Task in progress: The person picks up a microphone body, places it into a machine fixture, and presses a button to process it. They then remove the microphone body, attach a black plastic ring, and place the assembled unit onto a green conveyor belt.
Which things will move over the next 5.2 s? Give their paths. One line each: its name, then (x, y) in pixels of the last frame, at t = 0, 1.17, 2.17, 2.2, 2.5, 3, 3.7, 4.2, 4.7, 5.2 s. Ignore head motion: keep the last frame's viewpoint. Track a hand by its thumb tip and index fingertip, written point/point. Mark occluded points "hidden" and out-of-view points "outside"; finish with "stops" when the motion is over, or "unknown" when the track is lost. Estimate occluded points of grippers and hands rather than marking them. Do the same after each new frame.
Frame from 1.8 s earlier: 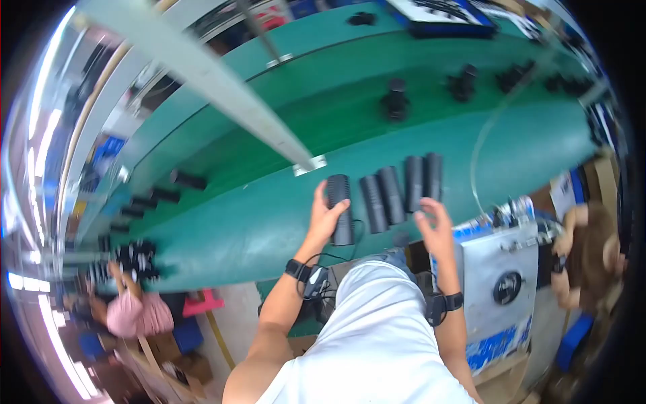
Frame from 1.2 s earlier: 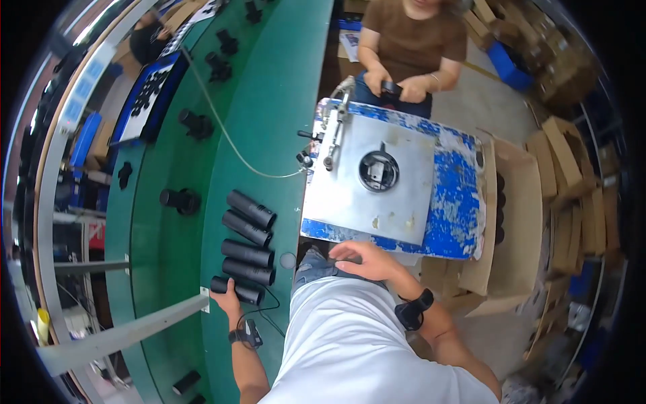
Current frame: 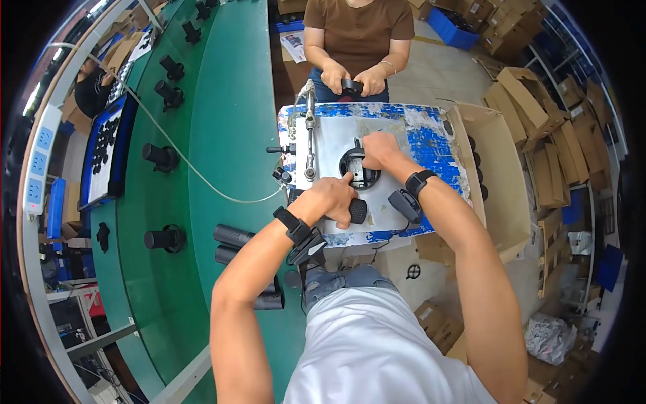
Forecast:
black cylindrical microphone body: (345, 207) (397, 209) (379, 153) (379, 154) (379, 157) (382, 161) (382, 161) (351, 195) (175, 279) (175, 268)
black plastic ring mount: (359, 168) (359, 168) (359, 168) (359, 168) (359, 168) (359, 168) (359, 168) (317, 237) (180, 283) (185, 274)
left hand: (339, 223)/(350, 204) (375, 236)/(360, 205) (361, 227)/(358, 216) (361, 229)/(360, 218) (359, 230)/(357, 221) (287, 166)/(287, 159) (287, 149)/(280, 153) (326, 249)/(286, 217) (176, 285)/(166, 296) (178, 291)/(165, 308)
right hand: (371, 159)/(371, 154) (442, 218)/(437, 181) (375, 149)/(382, 131) (367, 154)/(373, 135) (357, 155)/(373, 143) (358, 160)/(368, 147) (361, 167)/(366, 149) (325, 255)/(312, 199) (296, 265)/(286, 251) (306, 261)/(308, 252)

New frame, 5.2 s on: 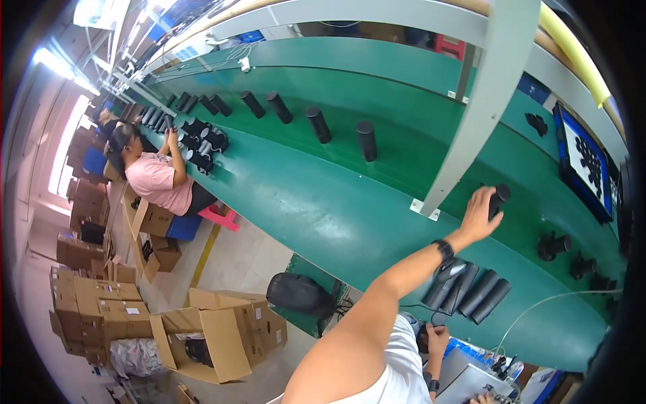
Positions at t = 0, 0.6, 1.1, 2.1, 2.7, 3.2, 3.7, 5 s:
black cylindrical microphone body: (366, 140) (366, 140) (366, 140) (379, 187) (479, 397) outside outside outside
left hand: (496, 215)/(492, 189) (440, 297)/(444, 292) (459, 234)/(455, 230) (359, 176)/(354, 161) (471, 376)/(477, 370) outside (443, 403)/(452, 400) (455, 387)/(458, 388)
right hand: (429, 324)/(433, 328) (440, 317)/(433, 324) (426, 341)/(424, 339) (426, 341)/(423, 340) (476, 398)/(485, 387) outside outside outside

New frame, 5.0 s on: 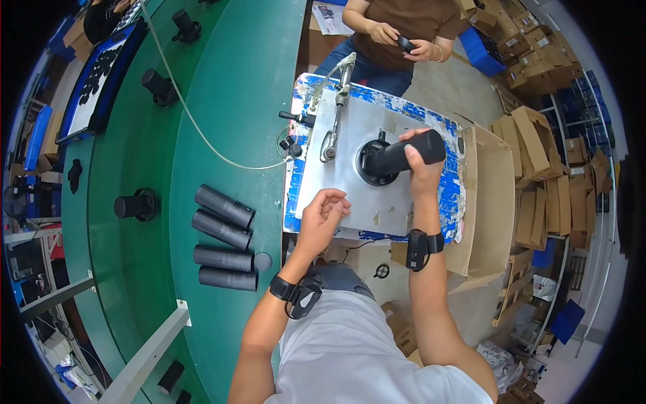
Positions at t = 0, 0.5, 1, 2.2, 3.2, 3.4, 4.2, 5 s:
black cylindrical microphone body: (406, 155) (395, 156) (394, 152) (396, 161) (225, 204) (189, 241) (139, 250) (135, 228)
black plastic ring mount: (376, 163) (376, 163) (376, 163) (376, 163) (208, 286) (182, 329) (147, 252) (145, 226)
left hand: (341, 205)/(343, 196) (342, 207)/(346, 200) (342, 209)/(347, 204) (291, 116)/(283, 120) (245, 284)/(170, 221) (207, 323)/(168, 249) (138, 245)/(129, 254) (324, 222)/(326, 206)
right hand: (408, 151)/(418, 134) (375, 148)/(394, 139) (384, 152)/(394, 133) (385, 159)/(398, 142) (167, 268)/(154, 166) (143, 289)/(124, 210) (311, 239)/(304, 228) (359, 229)/(362, 221)

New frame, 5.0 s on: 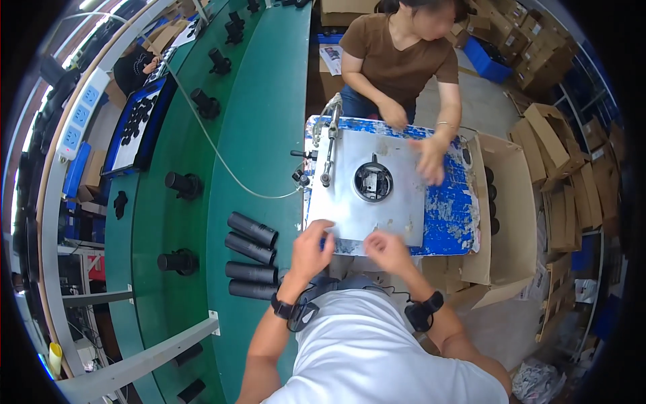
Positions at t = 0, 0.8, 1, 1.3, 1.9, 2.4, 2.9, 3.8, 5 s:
black cylindrical microphone body: (188, 353) (188, 353) (188, 353) (188, 353) (224, 363) (306, 244) (406, 168) (379, 175) (383, 176)
left hand: (330, 237)/(331, 223) (378, 206)/(370, 199) (351, 215)/(348, 199) (206, 344)/(208, 348) (218, 366)/(205, 361) (274, 248)/(268, 220) (354, 258)/(353, 239) (334, 256)/(339, 249) (304, 158)/(300, 154)
right hand: (365, 243)/(369, 236) (386, 176)/(395, 169) (395, 174)/(410, 178) (389, 213)/(399, 225) (323, 251)/(332, 253) (323, 251)/(298, 231) (391, 179)/(402, 156) (369, 177)/(378, 161) (376, 178)/(382, 162)

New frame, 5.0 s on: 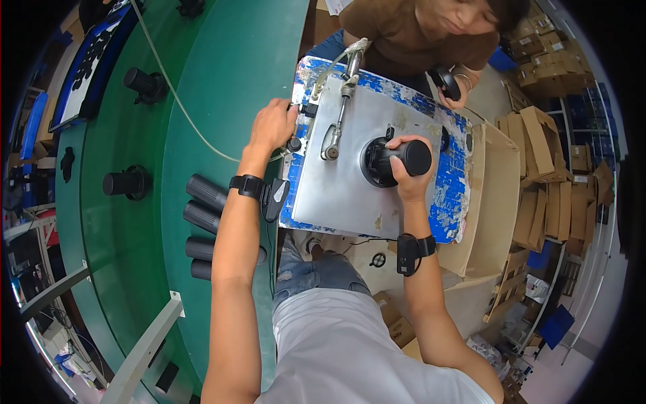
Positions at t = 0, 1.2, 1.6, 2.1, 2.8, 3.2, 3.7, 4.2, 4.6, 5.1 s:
black cylindrical microphone body: (404, 160) (233, 333) (233, 317) (179, 304) (115, 261) (124, 261) (128, 242) stops
black plastic ring mount: (383, 162) (253, 352) (244, 343) (223, 334) (126, 258) (135, 257) (140, 236) stops
left hand: (294, 107)/(289, 100) (223, 340)/(275, 256) (207, 310)/(260, 253) (181, 284)/(162, 248) (110, 251)/(103, 250) (115, 253)/(109, 259) (202, 291)/(185, 289) (191, 278)/(176, 284) (190, 285)/(173, 289) (198, 289)/(172, 292)
right hand: (393, 158)/(404, 140) (271, 391)/(160, 249) (259, 400)/(157, 283) (194, 337)/(143, 260) (323, 278)/(312, 264) (381, 261)/(378, 249) (429, 228)/(426, 227) (417, 207)/(407, 213) (435, 208)/(420, 212) (435, 214)/(423, 221)

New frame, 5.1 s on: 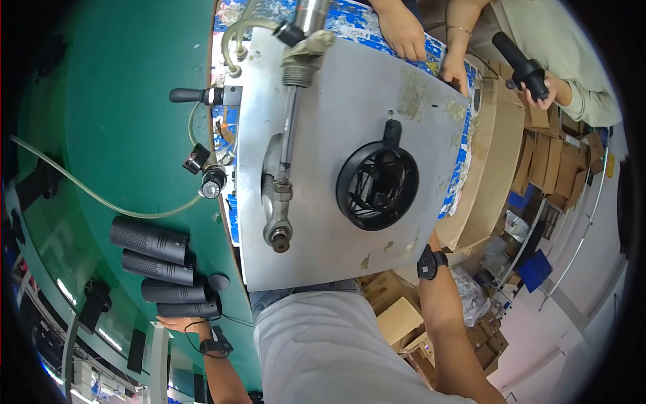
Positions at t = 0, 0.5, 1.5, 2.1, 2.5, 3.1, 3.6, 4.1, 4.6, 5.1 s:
left hand: (178, 301)/(155, 316) (161, 298)/(151, 307) (165, 309)/(168, 310) (180, 263)/(168, 273) (183, 273)/(172, 285) (183, 280)/(170, 290) (188, 282)/(173, 291) (189, 282)/(173, 291) (189, 287)/(173, 297) (206, 281)/(185, 293)
right hand: (428, 185)/(413, 188) (416, 173)/(392, 186) (425, 167)/(444, 157) (420, 165)/(440, 158) (422, 164)/(441, 157) (421, 163)/(439, 155) (421, 161)/(439, 153) (421, 161)/(439, 154) (418, 159)/(437, 151) (429, 151)/(445, 144)

